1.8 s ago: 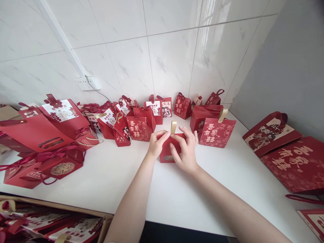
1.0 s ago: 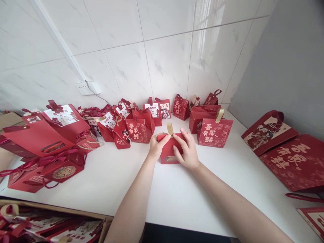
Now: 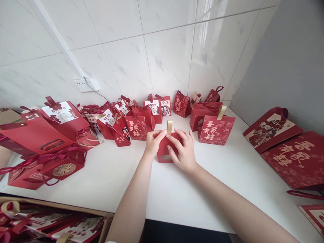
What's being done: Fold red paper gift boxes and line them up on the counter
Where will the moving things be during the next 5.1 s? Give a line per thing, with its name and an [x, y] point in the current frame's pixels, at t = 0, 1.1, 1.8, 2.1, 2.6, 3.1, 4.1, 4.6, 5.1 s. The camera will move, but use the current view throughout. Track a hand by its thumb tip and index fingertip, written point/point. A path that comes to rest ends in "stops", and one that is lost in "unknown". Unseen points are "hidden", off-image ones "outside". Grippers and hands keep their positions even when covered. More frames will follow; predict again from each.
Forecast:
red gift box with window and gold handle: [167, 147] [169, 146] [169, 146] [173, 146] [177, 147] stops
left hand: [166, 130]/[162, 140] [169, 132]/[170, 132] [169, 133]/[170, 134] [172, 135]/[172, 134] [175, 135]/[175, 136] [175, 136]/[174, 136] [176, 136]/[175, 136] [178, 136]/[175, 135] [175, 134]/[175, 134]
right hand: [171, 146]/[167, 136] [174, 145]/[173, 133] [173, 144]/[173, 134] [177, 136]/[181, 128] [180, 133]/[180, 133] [180, 134]/[180, 133] [182, 132]/[179, 136] [179, 134]/[180, 136] [183, 132]/[183, 129]

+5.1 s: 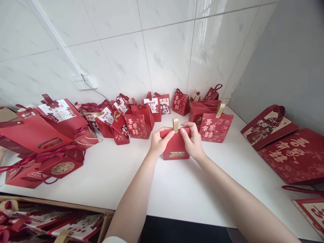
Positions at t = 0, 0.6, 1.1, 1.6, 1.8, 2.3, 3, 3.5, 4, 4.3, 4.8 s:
red gift box with window and gold handle: [176, 144] [176, 139] [174, 128] [175, 128] [174, 125] [173, 125] [173, 124] [173, 125] [170, 126] stops
left hand: [174, 131]/[174, 131] [163, 128]/[169, 129] [161, 127]/[165, 130] [164, 128]/[168, 130] [164, 129]/[168, 129] [165, 130]/[166, 133] [165, 129]/[170, 130] [161, 127]/[166, 129] unknown
right hand: [182, 129]/[182, 126] [186, 129]/[182, 126] [184, 130]/[184, 133] [186, 129]/[182, 132] [186, 129]/[181, 127] [187, 128]/[180, 128] [186, 129]/[179, 130] [185, 129]/[179, 131] [183, 131]/[179, 135] [181, 132]/[177, 136] [181, 131]/[176, 136]

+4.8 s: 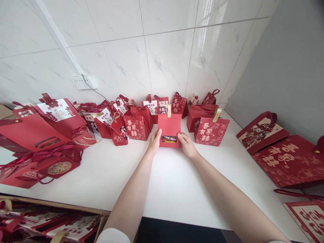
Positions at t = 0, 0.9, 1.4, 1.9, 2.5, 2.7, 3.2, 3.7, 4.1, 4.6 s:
left hand: [161, 129]/[165, 128] [164, 131]/[166, 130] [172, 138]/[163, 124] [172, 137]/[171, 127] [171, 138]/[167, 125] [172, 137]/[168, 125] [161, 130]/[161, 124] stops
right hand: [179, 134]/[174, 138] [182, 131]/[179, 134] [176, 137]/[180, 124] [177, 135]/[174, 127] [178, 134]/[180, 141] [179, 134]/[180, 142] [177, 133]/[181, 128] [177, 134]/[174, 133] [180, 131]/[175, 129] [179, 132]/[174, 130]

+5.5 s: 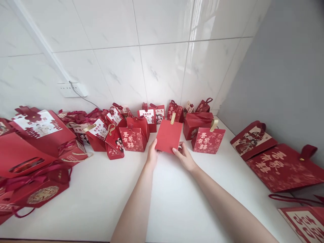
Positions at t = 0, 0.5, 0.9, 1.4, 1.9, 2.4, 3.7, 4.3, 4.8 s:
red gift box with window and gold handle: [169, 137] [173, 137] [172, 138] [170, 142] [177, 146] [175, 138] [177, 142] [173, 139] [174, 139]
left hand: [157, 138]/[162, 137] [162, 139]/[165, 137] [162, 143]/[162, 143] [161, 150]/[163, 146] [170, 155]/[171, 154] [176, 157]/[162, 140] [171, 151]/[172, 140] [162, 145]/[166, 141] [166, 145]/[169, 138]
right hand: [174, 149]/[176, 146] [180, 145]/[181, 145] [183, 148]/[182, 147] [183, 149]/[180, 150] [190, 152]/[188, 155] [190, 154]/[186, 145] [192, 151]/[186, 140] [184, 155]/[183, 140] [181, 155]/[185, 140]

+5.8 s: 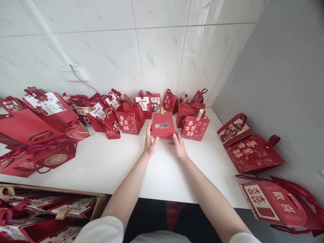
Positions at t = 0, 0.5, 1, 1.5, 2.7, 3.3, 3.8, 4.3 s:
red gift box with window and gold handle: [163, 125] [161, 130] [163, 134] [164, 129] [157, 130] [154, 129] [150, 154] [141, 159]
left hand: [159, 137]/[152, 123] [158, 133]/[152, 124] [152, 130]/[154, 135] [157, 136]/[156, 132] [152, 131]/[155, 126] [146, 131]/[151, 128] [130, 133]/[134, 132] [138, 161]/[142, 155]
right hand: [174, 135]/[173, 129] [173, 135]/[169, 139] [179, 133]/[174, 141] [169, 138]/[172, 137] [178, 134]/[172, 138] [175, 134]/[169, 131] [168, 142]/[163, 138] [158, 164]/[153, 163]

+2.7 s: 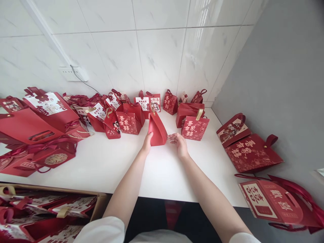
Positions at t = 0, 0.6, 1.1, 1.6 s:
red gift box with window and gold handle: [157, 130] [154, 129] [150, 154] [141, 158]
left hand: [152, 131]/[155, 126] [146, 131]/[151, 128] [130, 133]/[134, 131] [138, 160]/[142, 154]
right hand: [178, 134]/[171, 137] [175, 134]/[169, 131] [168, 141]/[163, 138] [157, 163]/[153, 162]

